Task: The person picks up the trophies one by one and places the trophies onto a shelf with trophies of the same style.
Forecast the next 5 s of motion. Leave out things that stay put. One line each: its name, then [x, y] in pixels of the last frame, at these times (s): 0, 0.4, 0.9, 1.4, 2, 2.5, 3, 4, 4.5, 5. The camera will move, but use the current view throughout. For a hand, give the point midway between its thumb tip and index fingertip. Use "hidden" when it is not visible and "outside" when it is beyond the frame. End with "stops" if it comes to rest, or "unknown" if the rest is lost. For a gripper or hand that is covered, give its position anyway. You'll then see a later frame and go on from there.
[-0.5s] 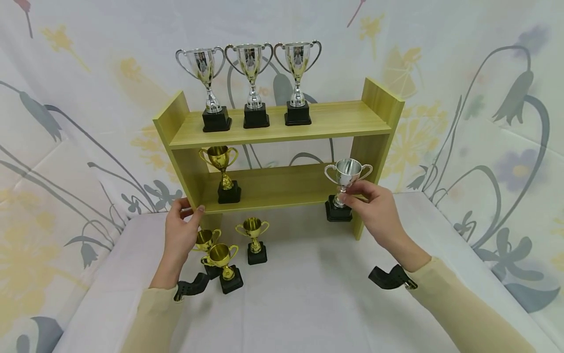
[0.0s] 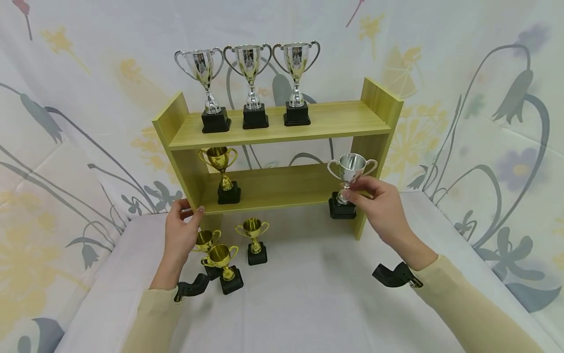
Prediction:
silver trophy with black base: [346, 185] [349, 180] [354, 174] [366, 163] [375, 154] [381, 145] [388, 133] [397, 99] [385, 86] [378, 81]
right hand: [346, 190] [348, 186] [354, 178] [364, 169] [373, 159] [378, 152] [384, 141] [392, 108] [381, 94] [374, 88]

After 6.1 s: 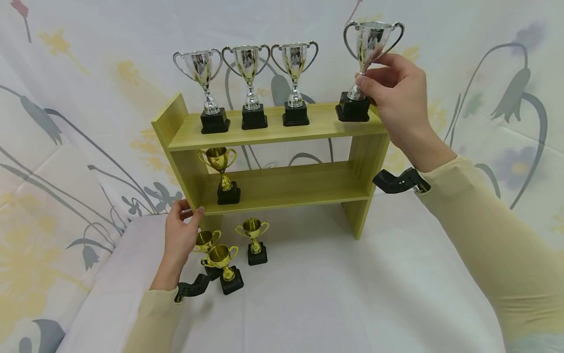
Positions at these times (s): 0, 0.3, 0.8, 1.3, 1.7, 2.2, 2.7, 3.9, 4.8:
silver trophy with black base: [362, 73] [359, 73] [350, 75] [347, 79] [345, 77] [342, 78] [341, 82] stops
right hand: [362, 72] [358, 72] [351, 75] [347, 77] [346, 75] [343, 75] [341, 79] [340, 79] [347, 88]

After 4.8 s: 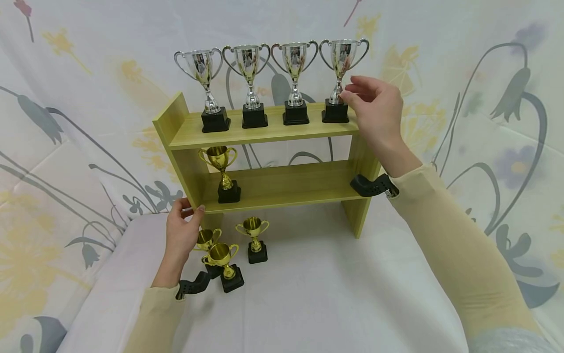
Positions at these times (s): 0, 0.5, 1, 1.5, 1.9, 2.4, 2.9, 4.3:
right hand: [347, 87] [350, 96] [347, 109] [330, 156] [315, 190] [307, 209] [301, 220] [279, 236]

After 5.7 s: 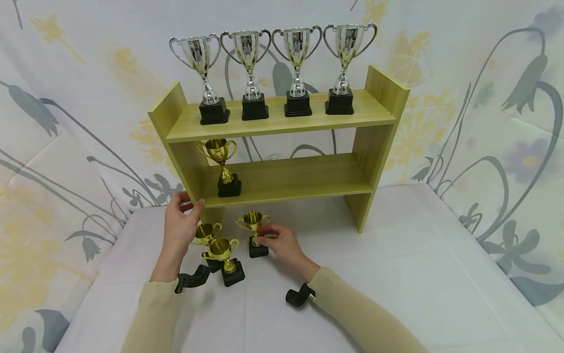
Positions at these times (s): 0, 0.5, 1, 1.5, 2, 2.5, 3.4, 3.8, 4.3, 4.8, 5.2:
gold trophy with black base: [256, 233] [256, 234] [255, 234] [256, 235] [256, 235] [261, 235] [262, 232] [261, 231] [263, 230] [264, 224] [266, 218]
right hand: [260, 236] [257, 237] [257, 237] [257, 237] [257, 237] [261, 237] [263, 235] [262, 235] [263, 234] [265, 229] [267, 223]

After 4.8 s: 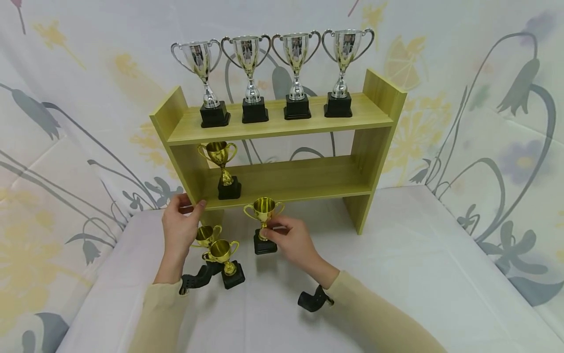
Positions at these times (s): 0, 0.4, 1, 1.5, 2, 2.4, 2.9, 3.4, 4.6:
gold trophy with black base: [264, 226] [266, 220] [267, 212] [267, 206] [268, 199] [270, 193] [269, 188] [270, 181] [269, 169]
right hand: [265, 230] [267, 225] [268, 216] [268, 210] [269, 203] [270, 198] [269, 192] [270, 186] [269, 171]

